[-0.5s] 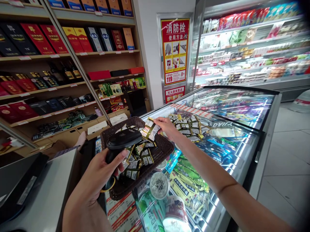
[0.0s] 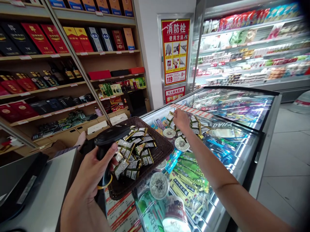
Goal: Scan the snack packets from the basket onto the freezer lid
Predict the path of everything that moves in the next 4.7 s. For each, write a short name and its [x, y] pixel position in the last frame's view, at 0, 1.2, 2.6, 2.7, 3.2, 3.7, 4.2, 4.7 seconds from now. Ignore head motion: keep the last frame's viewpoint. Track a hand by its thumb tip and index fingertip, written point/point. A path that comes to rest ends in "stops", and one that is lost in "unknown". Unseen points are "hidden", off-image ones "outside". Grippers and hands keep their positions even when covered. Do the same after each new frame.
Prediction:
black handheld barcode scanner: [110, 138] [111, 137] [112, 137] [112, 137] [112, 137] [113, 137] [116, 138] [117, 138]
gold-edged snack packet: hidden hidden [131, 149] [131, 149] [135, 144] [139, 152] [145, 131] [145, 128]

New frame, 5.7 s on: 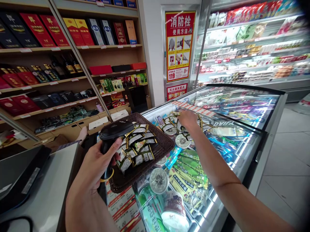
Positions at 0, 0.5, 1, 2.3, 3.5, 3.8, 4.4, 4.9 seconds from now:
black handheld barcode scanner: [114, 132] [109, 132] [111, 132] [121, 134] [119, 134] [121, 133] [124, 135] [121, 134]
gold-edged snack packet: [125, 164] [125, 164] [130, 166] [158, 121] [152, 125] [151, 123] [150, 124] [170, 113]
left hand: [123, 139]/[119, 146] [119, 138]/[114, 145] [121, 139]/[116, 145] [131, 145]/[124, 150] [128, 141]/[122, 150] [129, 142]/[123, 150] [133, 146]/[125, 150] [130, 144]/[122, 149]

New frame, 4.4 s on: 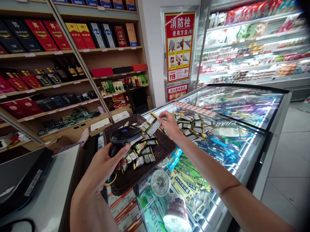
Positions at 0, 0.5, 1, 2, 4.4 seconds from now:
gold-edged snack packet: [151, 125] [171, 113] hidden hidden hidden
right hand: [157, 118]/[160, 118] [178, 111]/[176, 110] [151, 132]/[152, 133] [152, 125]/[152, 127] unknown

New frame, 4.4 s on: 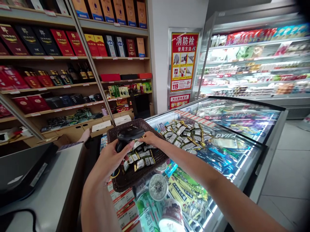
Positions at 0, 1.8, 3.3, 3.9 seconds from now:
black handheld barcode scanner: [129, 135] [141, 135] [139, 139] [144, 138]
left hand: [137, 143]/[131, 147] [149, 146]/[140, 148] [146, 148]/[140, 149] [151, 146]/[144, 147]

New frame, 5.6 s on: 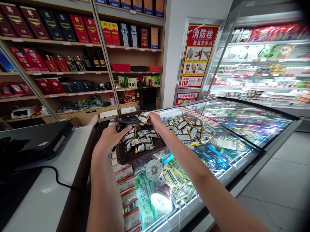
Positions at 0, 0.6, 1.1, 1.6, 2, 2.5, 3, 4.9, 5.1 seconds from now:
black handheld barcode scanner: [126, 121] [143, 121] [144, 120] [124, 118] [118, 120] [123, 120] [127, 120] [135, 120] [125, 120]
gold-edged snack packet: hidden [163, 121] [163, 122] [183, 123] hidden hidden hidden hidden hidden
gold-edged snack packet: hidden hidden hidden [153, 133] [153, 133] [151, 138] [153, 137] [182, 121] hidden
left hand: [134, 127]/[127, 129] [147, 127]/[142, 130] [149, 127]/[143, 130] [132, 123]/[125, 128] [125, 124]/[118, 130] [131, 125]/[125, 129] [133, 125]/[127, 128] [142, 126]/[135, 130] [132, 126]/[125, 130]

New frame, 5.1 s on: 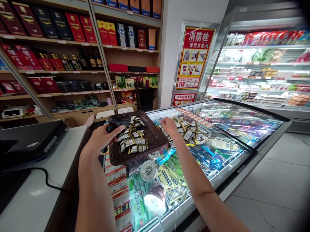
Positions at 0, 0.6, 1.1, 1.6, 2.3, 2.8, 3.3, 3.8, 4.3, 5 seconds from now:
black handheld barcode scanner: [118, 121] [121, 122] [139, 124] [146, 124] [133, 121] [111, 126] [112, 125] [135, 123] [143, 125] [139, 124]
gold-edged snack packet: hidden [150, 129] [160, 126] [162, 126] [181, 122] hidden hidden hidden hidden hidden
gold-edged snack packet: hidden hidden hidden hidden hidden [139, 135] [140, 131] [157, 124] [161, 122] [171, 117]
left hand: [125, 127]/[118, 131] [129, 127]/[124, 131] [143, 130]/[137, 134] [150, 134]/[144, 136] [138, 130]/[131, 132] [119, 130]/[112, 135] [120, 129]/[115, 132] [140, 132]/[134, 135] [146, 134]/[140, 137] [144, 132]/[137, 136]
right hand: [161, 122]/[161, 123] [153, 125]/[156, 127] [167, 117]/[166, 118] [165, 118]/[165, 120] [186, 118]/[190, 114] [143, 132]/[146, 135] [144, 127]/[147, 132] [162, 117]/[166, 121] [164, 115]/[169, 120] [175, 113]/[177, 117]

